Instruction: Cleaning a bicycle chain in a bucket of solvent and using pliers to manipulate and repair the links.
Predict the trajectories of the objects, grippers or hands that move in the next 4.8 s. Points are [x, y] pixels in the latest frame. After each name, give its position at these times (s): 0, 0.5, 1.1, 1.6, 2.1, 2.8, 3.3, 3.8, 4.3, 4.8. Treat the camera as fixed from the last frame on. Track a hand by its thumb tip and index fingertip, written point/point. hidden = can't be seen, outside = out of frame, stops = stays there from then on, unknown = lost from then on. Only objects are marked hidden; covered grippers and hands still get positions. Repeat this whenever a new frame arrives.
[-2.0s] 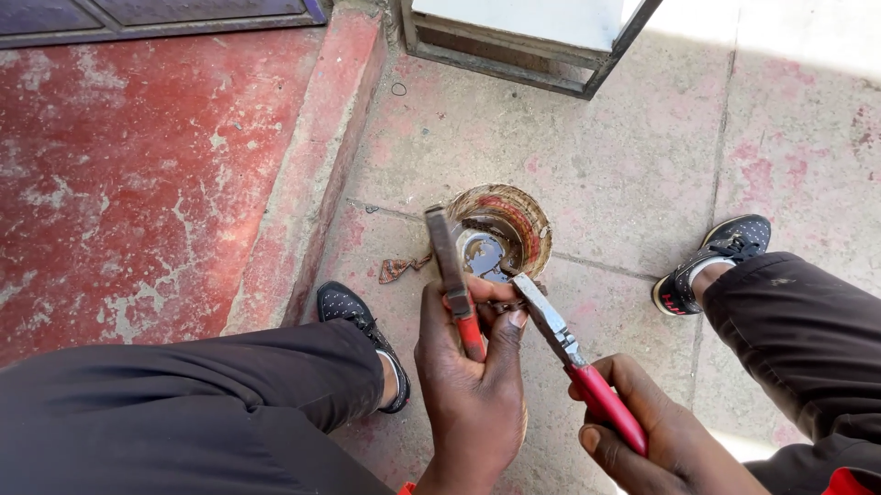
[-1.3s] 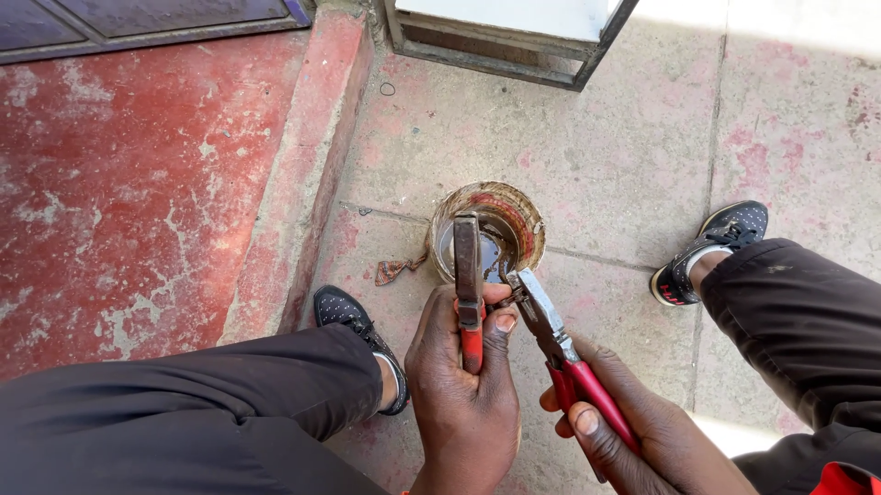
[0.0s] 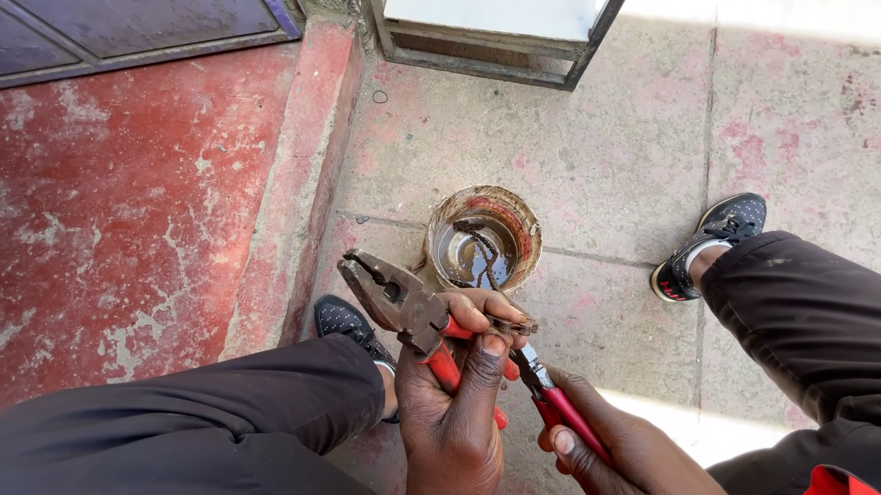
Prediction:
rusty pliers with orange-red handles: [429, 338] [400, 341] [420, 356] [435, 354] [455, 346] [447, 362] [445, 348] [456, 364] [476, 340] [548, 375]
silver pliers with crimson handles: [548, 393] [557, 396] [556, 391] [564, 385] [561, 383] [559, 385] [573, 378] [575, 379] [594, 356] [603, 346]
rusty bicycle chain: [511, 326] [474, 308] [488, 313] [496, 317] [503, 313] [502, 311] [493, 312] [503, 313] [525, 290] [533, 280]
left hand: [493, 333]/[482, 331] [456, 320]/[449, 327] [476, 328]/[457, 336] [482, 326]/[476, 337] [489, 330]/[494, 315] [488, 336]/[494, 332] [487, 332]/[479, 301] [490, 334]/[489, 329] [499, 336]/[503, 308] [574, 382]/[541, 337]
right hand: [560, 432]/[528, 370] [581, 453]/[535, 394] [595, 459]/[545, 380] [582, 439]/[540, 363] [592, 437]/[536, 360] [582, 436]/[526, 401] [582, 435]/[541, 360] [589, 436]/[547, 398] [581, 407]/[614, 426] [586, 398]/[570, 389]

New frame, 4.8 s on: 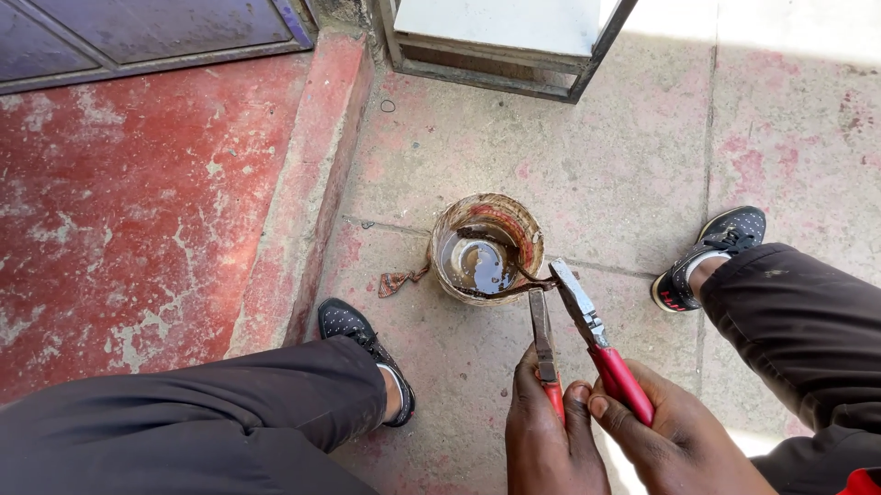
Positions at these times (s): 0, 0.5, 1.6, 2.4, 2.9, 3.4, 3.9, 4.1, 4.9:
rusty pliers with orange-red handles: [548, 377] [544, 374] [555, 379] [537, 367] [537, 365] [530, 366] [530, 364] [531, 363] [520, 367]
silver pliers with crimson handles: [602, 349] [589, 354] [584, 356] [577, 362] [576, 356] [568, 360] [578, 353] [578, 353] [559, 357]
rusty bicycle chain: [534, 285] [523, 283] [526, 284] [518, 291] [520, 290] [518, 290] [513, 287] [515, 286] [504, 280]
left hand: [573, 383]/[542, 340] [566, 404]/[537, 328] [578, 434]/[579, 354] [576, 418]/[566, 349] [564, 380]/[573, 373] [564, 368]/[558, 390] [544, 397]/[542, 376] [544, 395]/[543, 378] [550, 408]/[537, 393]
right hand: [585, 399]/[570, 391] [584, 405]/[578, 412] [583, 406]/[585, 420] [573, 408]/[579, 422] [584, 410]/[600, 425] [568, 401]/[588, 420] [586, 429]/[567, 419] [569, 403]/[576, 415] [559, 397]/[566, 414]

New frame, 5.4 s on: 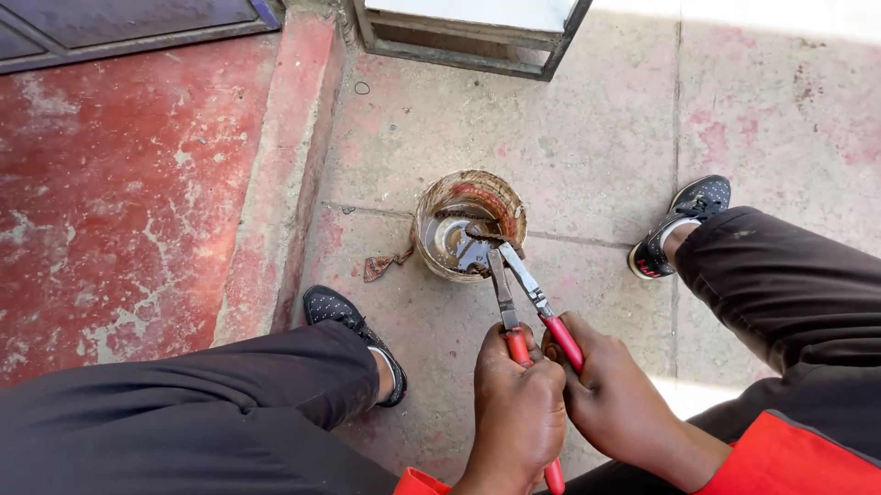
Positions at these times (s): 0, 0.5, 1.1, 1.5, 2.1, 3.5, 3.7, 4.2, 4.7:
rusty pliers with orange-red handles: [512, 327] [514, 328] [516, 354] [511, 358] hidden [471, 346] stops
silver pliers with crimson handles: [549, 318] [554, 315] [564, 265] [553, 280] [557, 310] [556, 344] stops
rusty bicycle chain: [487, 239] [491, 237] [506, 214] [491, 228] [500, 247] [537, 194] [556, 152] [549, 144] [550, 174]
left hand: [541, 375]/[530, 357] [547, 378]/[534, 356] [534, 381]/[530, 360] [525, 383]/[512, 368] [498, 253]/[505, 250] [498, 219]/[517, 203] [506, 146]/[511, 149] [525, 134]/[522, 131] [553, 150]/[534, 163]
right hand: [549, 359]/[559, 368] [560, 363]/[563, 367] [563, 320]/[585, 337] [548, 343]/[567, 360] [551, 359]/[571, 377] [581, 193]/[573, 198] [592, 162]/[580, 174] [562, 160]/[558, 175] [555, 193]/[567, 194]

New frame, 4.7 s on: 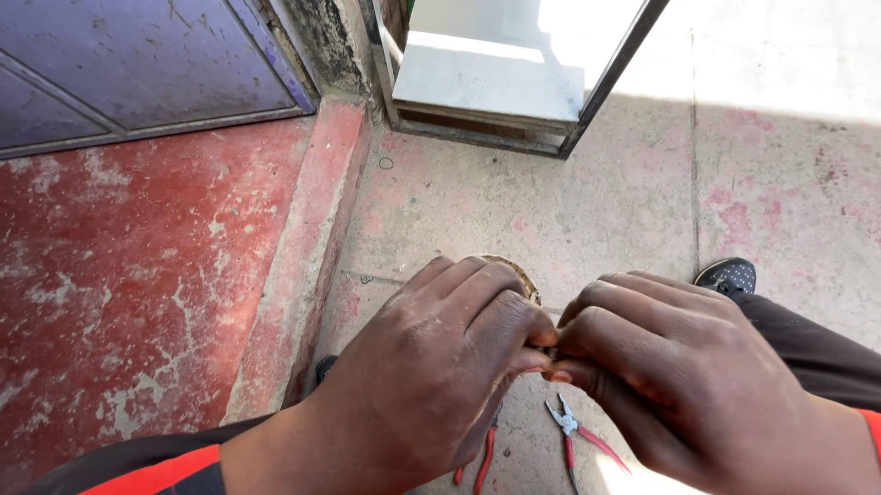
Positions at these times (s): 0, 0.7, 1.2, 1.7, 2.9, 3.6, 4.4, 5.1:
rusty bicycle chain: [549, 355] [544, 354] [527, 353] [492, 392] [509, 460] [516, 391] [513, 341] [525, 375]
left hand: [550, 346]/[534, 344] [537, 353]/[533, 357] [504, 357]/[504, 357] [478, 403]/[504, 395] [511, 479]/[536, 414] [504, 402]/[491, 396] [501, 343]/[498, 339] [507, 379]/[507, 370]
right hand: [554, 374]/[568, 364] [551, 372]/[563, 365] [551, 369]/[536, 352] [516, 407]/[507, 381] [529, 481]/[522, 436] [531, 400]/[532, 386] [505, 346]/[509, 335] [525, 391]/[518, 366]

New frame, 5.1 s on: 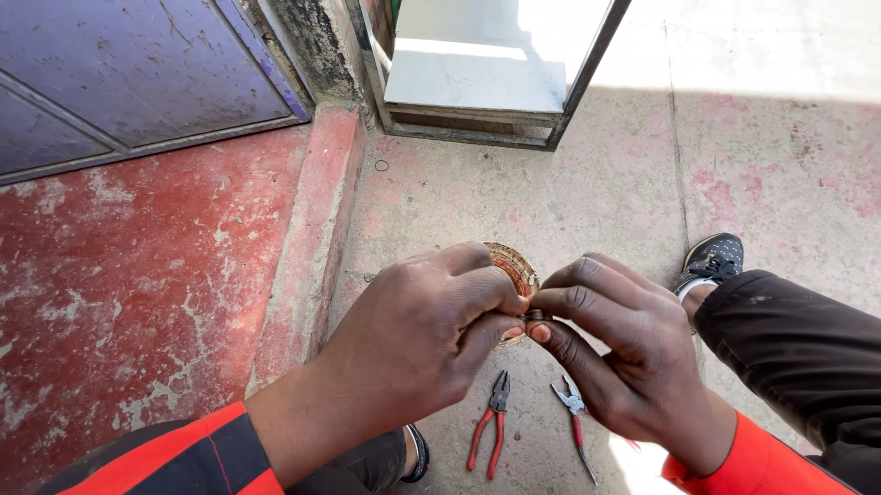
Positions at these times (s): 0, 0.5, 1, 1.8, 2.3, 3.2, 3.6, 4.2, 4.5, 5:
rusty bicycle chain: [531, 315] [510, 314] [520, 324] [543, 365] [563, 387] [553, 348] [544, 353] [549, 331] [549, 334] [559, 356]
left hand: [515, 320]/[515, 312] [476, 317]/[512, 294] [509, 325]/[525, 292] [526, 354]/[522, 355] [550, 375]/[546, 378] [533, 358]/[510, 350] [536, 364]/[514, 359] [526, 341]/[520, 332] [524, 336]/[520, 335] [532, 354]/[532, 350]
right hand: [532, 327]/[525, 310] [531, 323]/[525, 312] [534, 333]/[526, 318] [554, 373]/[552, 351] [583, 409]/[568, 367] [587, 360]/[577, 342] [556, 364]/[539, 337] [566, 335]/[567, 329] [573, 349]/[570, 334] [579, 379]/[572, 350]

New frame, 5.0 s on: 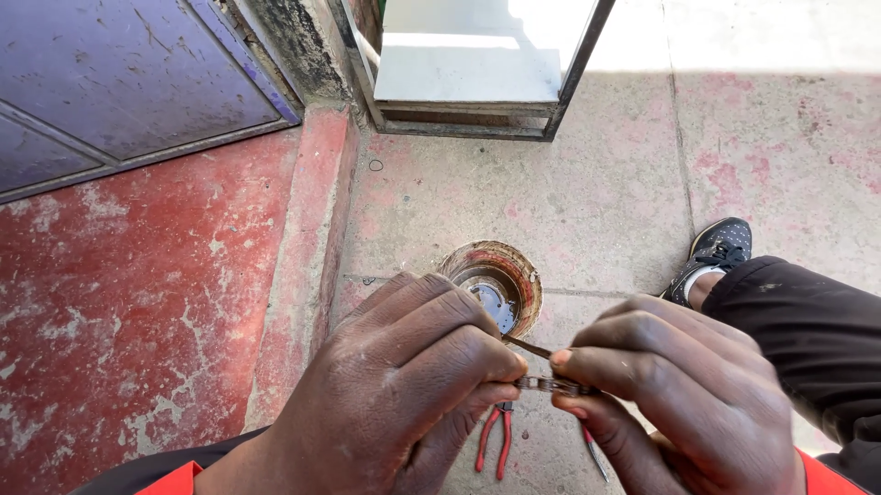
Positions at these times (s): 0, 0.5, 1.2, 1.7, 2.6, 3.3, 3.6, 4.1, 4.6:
rusty pliers with orange-red handles: [501, 417] [501, 417] [501, 417] [501, 417] [501, 417] [533, 430] outside hidden hidden
rusty bicycle chain: [542, 384] [544, 362] [551, 385] [544, 385] [502, 358] [507, 353] [507, 381] [493, 345] [553, 374]
left hand: [509, 388]/[513, 378] [505, 370]/[504, 359] [543, 399]/[506, 382] [546, 395]/[493, 389] [506, 362]/[498, 355] [499, 394]/[491, 390] [500, 423]/[494, 416] [480, 389]/[465, 381] [531, 438]/[547, 419]
right hand: [564, 409]/[559, 372] [575, 359]/[586, 368] [578, 401]/[582, 394] [557, 374]/[632, 401] [512, 410]/[538, 395] [530, 424]/[533, 403] [554, 404]/[572, 400] [622, 430]/[574, 425] [577, 468]/[560, 399]

